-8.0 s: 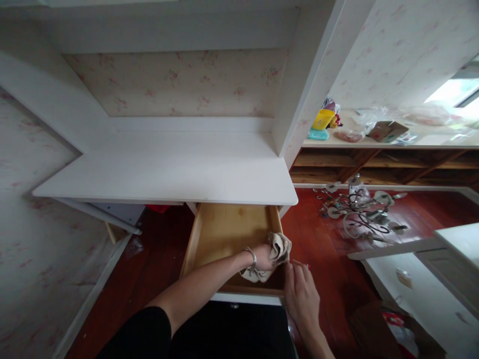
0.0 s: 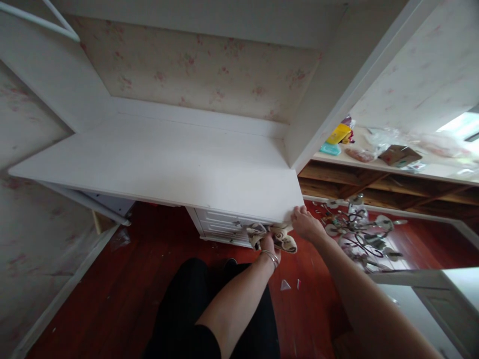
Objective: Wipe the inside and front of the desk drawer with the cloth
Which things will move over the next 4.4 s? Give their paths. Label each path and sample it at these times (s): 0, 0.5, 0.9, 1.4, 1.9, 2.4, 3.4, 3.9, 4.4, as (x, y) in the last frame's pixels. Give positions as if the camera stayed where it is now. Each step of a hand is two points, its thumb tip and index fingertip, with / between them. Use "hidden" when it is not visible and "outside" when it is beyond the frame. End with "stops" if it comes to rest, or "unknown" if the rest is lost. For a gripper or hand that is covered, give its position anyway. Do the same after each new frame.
beige patterned cloth: (272, 236) (222, 234) (209, 227) (271, 239) (247, 237) (196, 228) (205, 176) stops
left hand: (278, 231)/(275, 230) (228, 230)/(224, 228) (213, 224)/(210, 219) (275, 236)/(273, 232) (249, 232)/(245, 231) (197, 223)/(194, 221) (224, 192)/(227, 183) (219, 192)/(226, 184) (191, 207)/(197, 198)

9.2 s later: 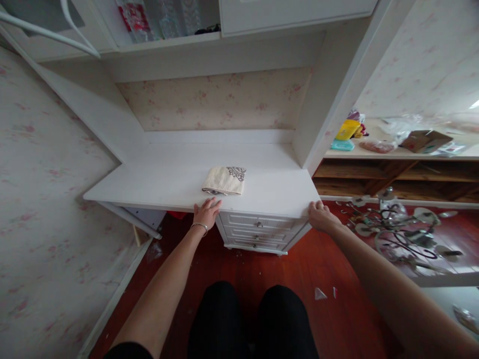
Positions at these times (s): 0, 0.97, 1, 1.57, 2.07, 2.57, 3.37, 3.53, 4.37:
wooden desk drawer with white front: (259, 222) (259, 222) (259, 222) (259, 222) (257, 221) (257, 222) (263, 258) (262, 269) (261, 273)
left hand: (217, 211)/(221, 202) (217, 210)/(221, 204) (217, 210)/(221, 203) (256, 241)/(262, 238) (258, 236)/(263, 226) (257, 234)/(263, 226) (266, 307)/(268, 302) (266, 335)/(267, 328) unknown
right hand: (309, 218)/(309, 202) (310, 221)/(304, 203) (310, 221)/(304, 203) (310, 219)/(305, 208) (309, 220)/(308, 208) (311, 220)/(308, 207) (310, 221)/(307, 208) (311, 222)/(306, 209) (235, 203)/(231, 197)

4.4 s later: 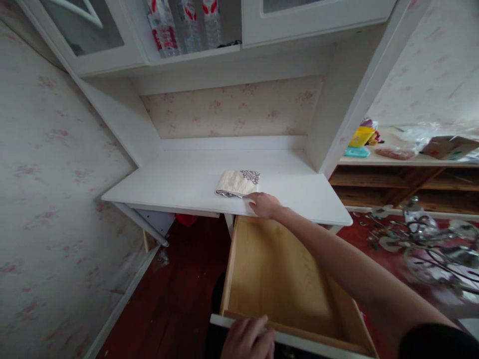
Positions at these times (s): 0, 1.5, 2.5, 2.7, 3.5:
beige patterned cloth: (238, 183) (248, 216) (255, 237) (262, 238) (280, 237)
right hand: (252, 203)/(248, 197) (251, 231)/(238, 223) (256, 252)/(247, 236) (264, 247)/(256, 238) (287, 242)/(273, 234)

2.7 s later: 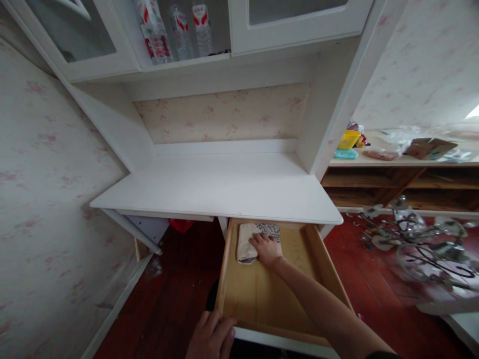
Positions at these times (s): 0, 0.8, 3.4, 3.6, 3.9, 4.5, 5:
beige patterned cloth: (257, 241) (275, 240) (257, 242) (289, 243) (291, 256) (295, 297) (246, 274)
right hand: (259, 250)/(251, 242) (281, 244)/(268, 237) (259, 251)/(251, 241) (292, 253)/(279, 240) (300, 266)/(288, 257) (304, 312)/(293, 301) (241, 290)/(237, 275)

